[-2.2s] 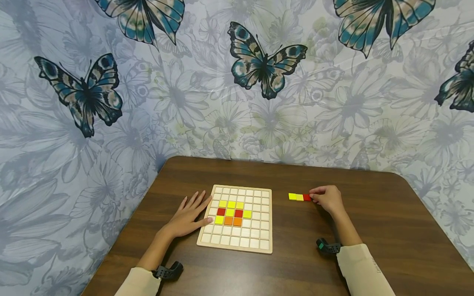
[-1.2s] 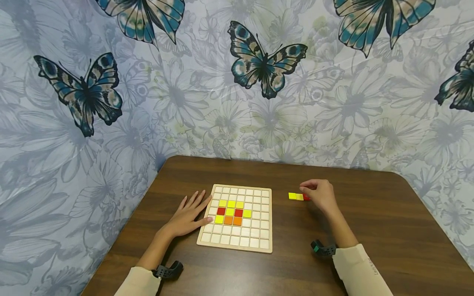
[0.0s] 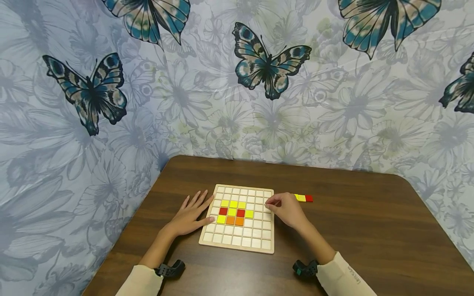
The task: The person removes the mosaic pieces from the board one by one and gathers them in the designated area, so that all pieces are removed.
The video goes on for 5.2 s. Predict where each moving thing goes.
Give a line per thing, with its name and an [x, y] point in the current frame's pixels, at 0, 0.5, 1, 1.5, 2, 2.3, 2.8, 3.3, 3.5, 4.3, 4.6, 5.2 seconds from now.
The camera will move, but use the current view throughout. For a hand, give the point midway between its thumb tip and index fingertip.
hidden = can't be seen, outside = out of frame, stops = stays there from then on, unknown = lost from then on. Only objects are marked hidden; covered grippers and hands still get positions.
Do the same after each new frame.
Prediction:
yellow square mosaic tile: [250, 214] [250, 214] [250, 214] [249, 214] [249, 214] [250, 214] [257, 211] [270, 203] [273, 200] [293, 188] [300, 187] [309, 188]
right hand: [259, 206] [249, 213] [246, 213] [246, 214] [244, 212] [244, 212] [252, 208] [265, 201] [269, 198] [290, 187] [296, 185] [305, 185]

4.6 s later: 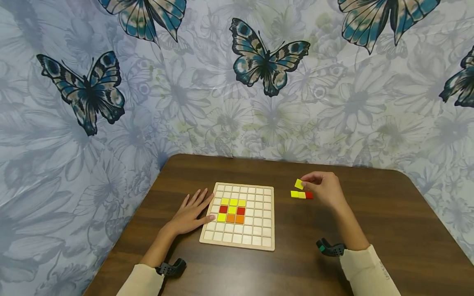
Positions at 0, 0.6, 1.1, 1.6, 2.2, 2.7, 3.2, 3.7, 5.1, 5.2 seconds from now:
yellow square mosaic tile: [299, 184] [308, 185] [317, 188] [317, 192] stops
right hand: [295, 182] [305, 182] [313, 184] [313, 189] [313, 192] [312, 191] [310, 186] [299, 183] [252, 205] [249, 205]

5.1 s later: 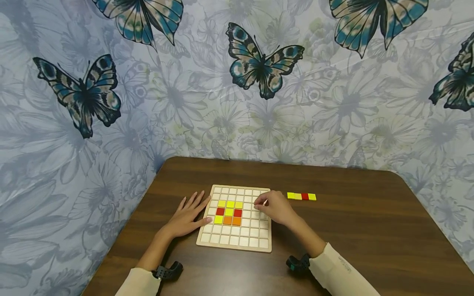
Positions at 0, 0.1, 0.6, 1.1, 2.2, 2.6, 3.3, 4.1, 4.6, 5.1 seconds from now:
yellow square mosaic tile: [238, 205] [238, 205] [238, 205] [238, 205] [238, 205] [240, 204] [250, 205] [258, 204] [263, 200] [273, 192]
right hand: [248, 206] [246, 207] [237, 206] [236, 205] [234, 202] [235, 202] [245, 202] [255, 201] [260, 197] [270, 190]

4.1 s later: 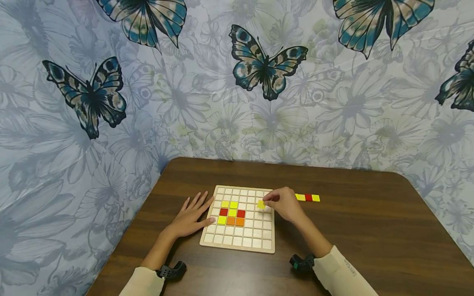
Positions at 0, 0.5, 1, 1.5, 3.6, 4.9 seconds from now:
yellow square mosaic tile: [261, 205] [267, 201] [276, 193] [287, 188] [324, 191] [325, 198]
right hand: [258, 202] [263, 198] [273, 191] [284, 185] [321, 188] [321, 195]

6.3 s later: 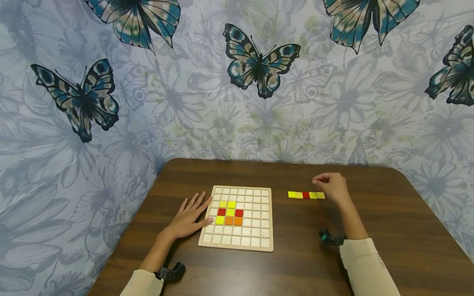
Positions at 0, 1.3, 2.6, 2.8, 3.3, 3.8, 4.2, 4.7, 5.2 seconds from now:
right hand: [307, 181] [267, 191] [241, 206] [239, 207] stops

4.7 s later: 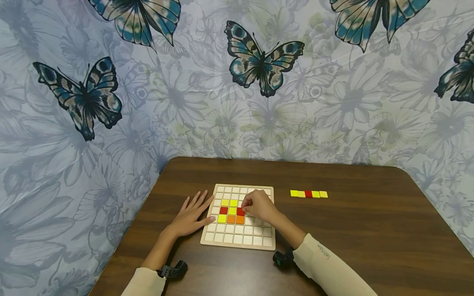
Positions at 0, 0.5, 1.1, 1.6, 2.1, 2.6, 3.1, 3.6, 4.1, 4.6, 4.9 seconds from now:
red square mosaic tile: [241, 211] [240, 211] [251, 208] [265, 205] [277, 198] [287, 195] [294, 197] stops
right hand: [236, 209] [236, 208] [246, 205] [261, 202] [273, 196] [284, 193] [290, 194] stops

